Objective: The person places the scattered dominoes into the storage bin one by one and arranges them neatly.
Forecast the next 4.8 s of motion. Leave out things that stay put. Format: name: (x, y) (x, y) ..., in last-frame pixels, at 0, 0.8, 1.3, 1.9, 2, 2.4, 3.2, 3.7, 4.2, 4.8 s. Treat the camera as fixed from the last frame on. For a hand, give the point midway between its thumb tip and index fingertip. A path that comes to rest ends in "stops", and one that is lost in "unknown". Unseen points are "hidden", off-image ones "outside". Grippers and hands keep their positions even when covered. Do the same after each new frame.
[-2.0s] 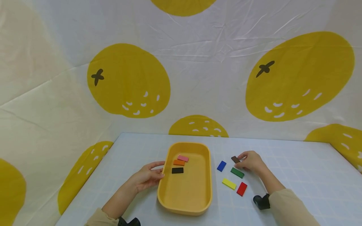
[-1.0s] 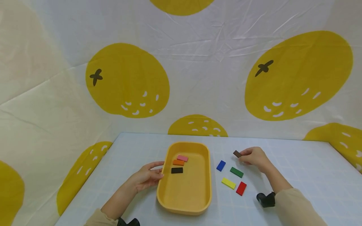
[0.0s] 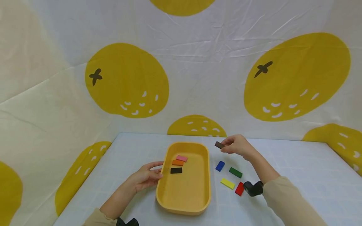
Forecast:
brown domino: (219, 145) (189, 149) (178, 156) (172, 167) (172, 167) (172, 172) (170, 175) (176, 177) stops
right hand: (220, 148) (190, 153) (179, 160) (173, 170) (173, 172) (173, 175) (173, 178) (176, 171) (194, 150) (225, 150)

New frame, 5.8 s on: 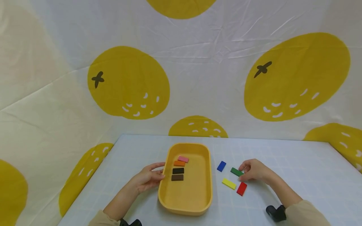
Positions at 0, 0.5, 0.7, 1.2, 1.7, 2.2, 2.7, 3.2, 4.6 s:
green domino: (237, 172) (236, 173) (236, 169) (232, 164) (223, 158) (210, 155) (198, 154) (189, 157) (175, 176)
right hand: (240, 177) (240, 177) (239, 175) (235, 168) (224, 161) (213, 159) (201, 158) (192, 161) (177, 178)

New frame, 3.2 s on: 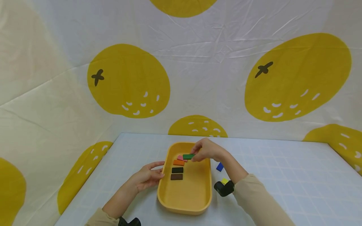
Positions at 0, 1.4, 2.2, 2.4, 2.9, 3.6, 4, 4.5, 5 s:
green domino: (189, 156) (174, 175) (174, 180) (175, 185) (177, 188) stops
right hand: (191, 160) (177, 177) (176, 182) (177, 183) (178, 170) (218, 161) (234, 173) (243, 184) (242, 189)

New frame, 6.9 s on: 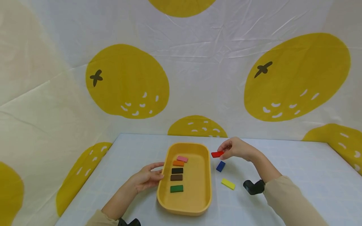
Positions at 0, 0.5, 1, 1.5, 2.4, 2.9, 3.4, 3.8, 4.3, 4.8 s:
red domino: (217, 154) (203, 145) (191, 147) (190, 154) (192, 159) (195, 161) stops
right hand: (219, 157) (204, 149) (192, 150) (192, 156) (195, 161) (193, 157) (207, 149) (221, 159) (221, 169) (223, 173)

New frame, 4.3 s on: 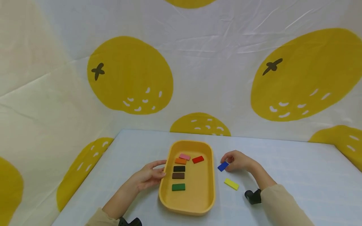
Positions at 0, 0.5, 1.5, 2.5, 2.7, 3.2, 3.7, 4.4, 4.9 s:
blue domino: (223, 166) (225, 169) (216, 145) (193, 155) (193, 156) (191, 163) (193, 167) stops
right hand: (224, 169) (226, 172) (215, 147) (194, 158) (194, 159) (192, 167) (192, 157) (231, 179) (232, 189)

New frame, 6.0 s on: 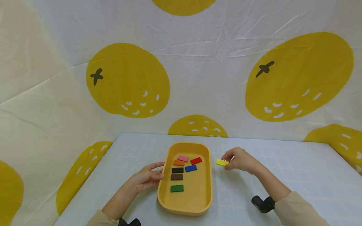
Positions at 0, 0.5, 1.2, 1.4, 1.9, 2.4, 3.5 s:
yellow domino: (223, 163) (215, 155) (197, 151) (194, 152) (190, 157) (188, 164) hidden
right hand: (222, 167) (215, 160) (199, 154) (195, 156) (190, 160) (189, 167) unknown

